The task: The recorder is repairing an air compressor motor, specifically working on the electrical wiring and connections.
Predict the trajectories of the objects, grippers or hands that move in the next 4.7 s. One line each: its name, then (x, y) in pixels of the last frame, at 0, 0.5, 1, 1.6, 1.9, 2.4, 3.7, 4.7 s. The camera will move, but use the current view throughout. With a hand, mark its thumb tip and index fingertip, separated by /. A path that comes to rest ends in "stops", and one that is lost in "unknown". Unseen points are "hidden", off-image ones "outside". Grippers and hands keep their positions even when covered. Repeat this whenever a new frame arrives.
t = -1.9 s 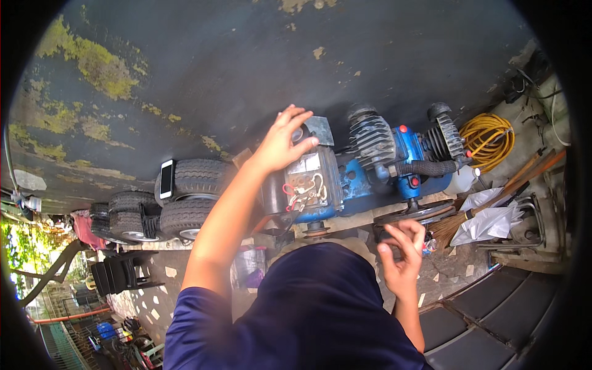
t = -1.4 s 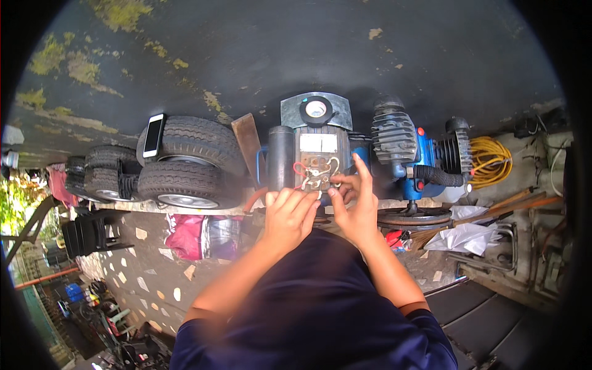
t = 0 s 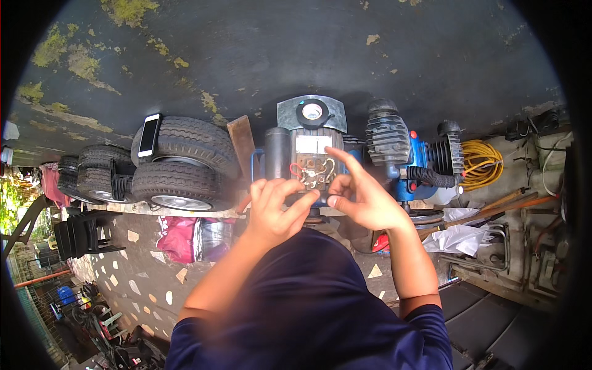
left hand: (307, 201)/(313, 189) (308, 201)/(311, 189) (303, 193)/(304, 187) (304, 185)/(304, 179) (304, 186)/(306, 178) (308, 182)/(302, 183) (310, 183)/(307, 183) (310, 190)/(306, 190)
right hand: (330, 203)/(328, 150) (331, 200)/(329, 166) (327, 194)/(323, 165) (329, 176)/(335, 171) (328, 177)/(334, 170) (334, 180)/(332, 172) (335, 181)/(334, 173) (328, 183)/(333, 177)

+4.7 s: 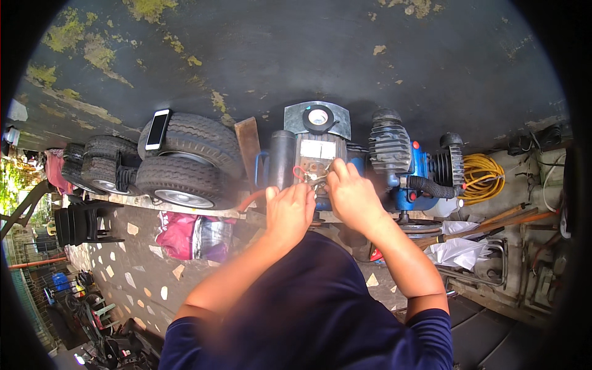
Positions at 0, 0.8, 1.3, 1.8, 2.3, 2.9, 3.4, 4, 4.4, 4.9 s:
black electrical tape roll: (317, 117) (317, 117) (317, 117) (317, 117) (317, 117) (317, 117) (317, 136) (310, 242) (336, 249) (335, 197)
left hand: (312, 193)/(308, 193) (310, 194)/(308, 187) (312, 193)/(315, 184) (313, 193)/(314, 187) (315, 192)/(315, 187) (313, 185)/(316, 173) (326, 153)/(311, 140) (318, 261)/(317, 254) (323, 265)/(326, 258) (335, 177)/(330, 174)
right hand: (330, 187)/(335, 183) (340, 186)/(340, 177) (328, 190)/(332, 183) (335, 191)/(330, 181) (333, 192)/(326, 183) (355, 132)/(354, 116) (349, 138)/(347, 126) (331, 255)/(347, 218) (341, 266)/(348, 240) (411, 287)/(415, 282)

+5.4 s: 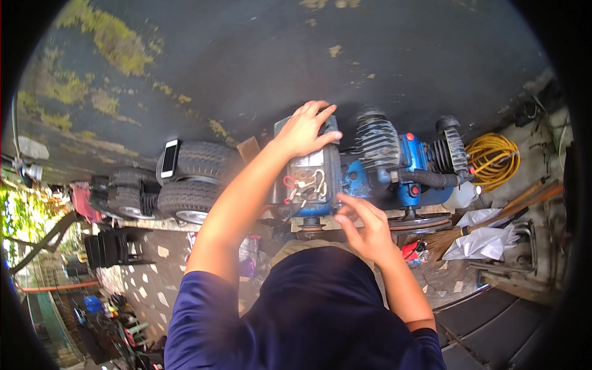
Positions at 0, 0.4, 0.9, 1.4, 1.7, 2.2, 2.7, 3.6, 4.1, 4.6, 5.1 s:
black electrical tape roll: (316, 156) (310, 126) stops
left hand: (335, 133)/(329, 105) (306, 210)/(299, 202) (307, 207)/(302, 196) (307, 202)/(302, 193) (308, 201)/(306, 193) (309, 201)/(309, 194) (310, 216)/(299, 203) (301, 214)/(302, 208) (299, 201)/(300, 194) stops
right hand: (341, 215)/(337, 200) (332, 195)/(330, 189) (319, 199)/(313, 178) (316, 197)/(302, 180) (319, 197)/(314, 182) (325, 191)/(326, 182) (324, 207)/(323, 197) (311, 203)/(323, 186) (314, 201)/(323, 184) (325, 193)/(329, 178) (326, 187)/(318, 183)

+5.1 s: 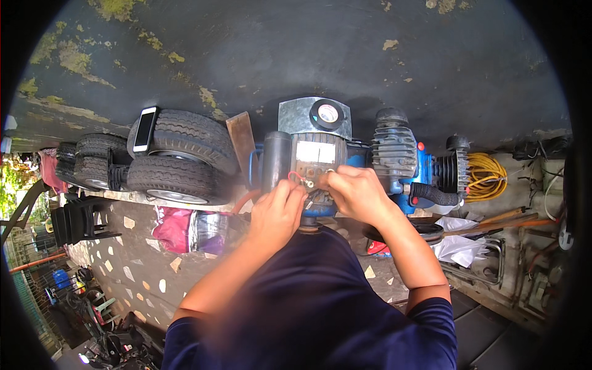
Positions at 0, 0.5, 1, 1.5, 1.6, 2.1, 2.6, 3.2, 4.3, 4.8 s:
black electrical tape roll: (327, 115) (327, 115) (327, 115) (327, 115) (327, 115) (327, 115) (327, 115) (324, 112) (328, 149) (326, 193)
left hand: (303, 197)/(304, 191) (306, 200)/(311, 191) (307, 199)/(311, 192) (307, 198)/(310, 192) (306, 197)/(309, 191) (304, 197)/(305, 189) (305, 195)/(309, 189) (325, 127)/(323, 108) (343, 161)/(333, 137) (378, 237)/(382, 224)
right hand: (332, 187)/(326, 182) (327, 196)/(324, 186) (325, 196)/(320, 188) (322, 195)/(320, 188) (320, 196)/(316, 188) (321, 194)/(317, 186) (352, 170)/(352, 159) (338, 125)/(340, 110) (418, 184)/(419, 178) (384, 231)/(396, 211)

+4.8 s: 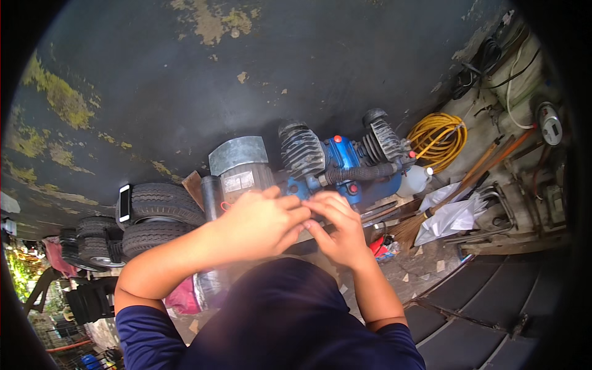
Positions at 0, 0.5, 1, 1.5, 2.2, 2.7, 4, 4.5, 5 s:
black electrical tape roll: (223, 202) (235, 231) (247, 258) (244, 203) (243, 148) stops
left hand: (297, 228)/(297, 216) (285, 255)/(278, 240) (252, 279)/(255, 275) (259, 148)/(257, 127) (243, 217)/(239, 208) (240, 213)/(243, 205) (242, 207)/(238, 203) (240, 216)/(242, 209) (246, 213)/(243, 210)
right hand: (306, 222)/(306, 201) (303, 255)/(298, 236) (312, 294)/(313, 290) (315, 239)/(310, 223) (265, 200)/(259, 188) (249, 205)/(251, 203) (259, 196)/(258, 189) (262, 195)/(257, 192) (264, 199)/(266, 193)

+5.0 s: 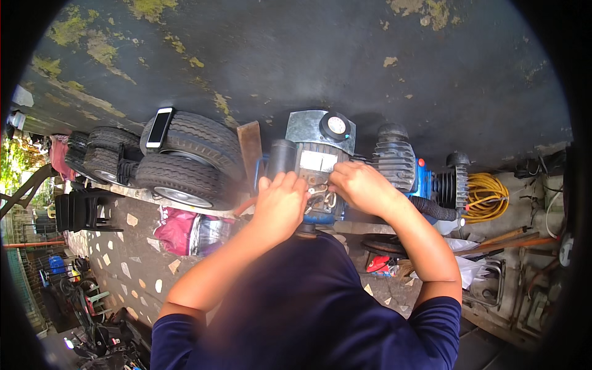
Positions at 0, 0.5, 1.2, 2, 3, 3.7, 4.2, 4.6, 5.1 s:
left hand: (307, 194)/(304, 190) (314, 191)/(305, 184) (319, 189)/(308, 186) (318, 199)/(308, 187) (305, 188)/(302, 185) (310, 194)/(310, 186) (316, 190)/(315, 183) (312, 188)/(311, 180) (310, 193)/(306, 187)
right hand: (333, 188)/(337, 183) (330, 195)/(340, 191) (327, 196)/(337, 192) (338, 188)/(335, 179) (327, 191)/(326, 181) (330, 189)/(330, 183) (331, 188)/(329, 181) (325, 191)/(322, 183) (323, 193)/(322, 187)

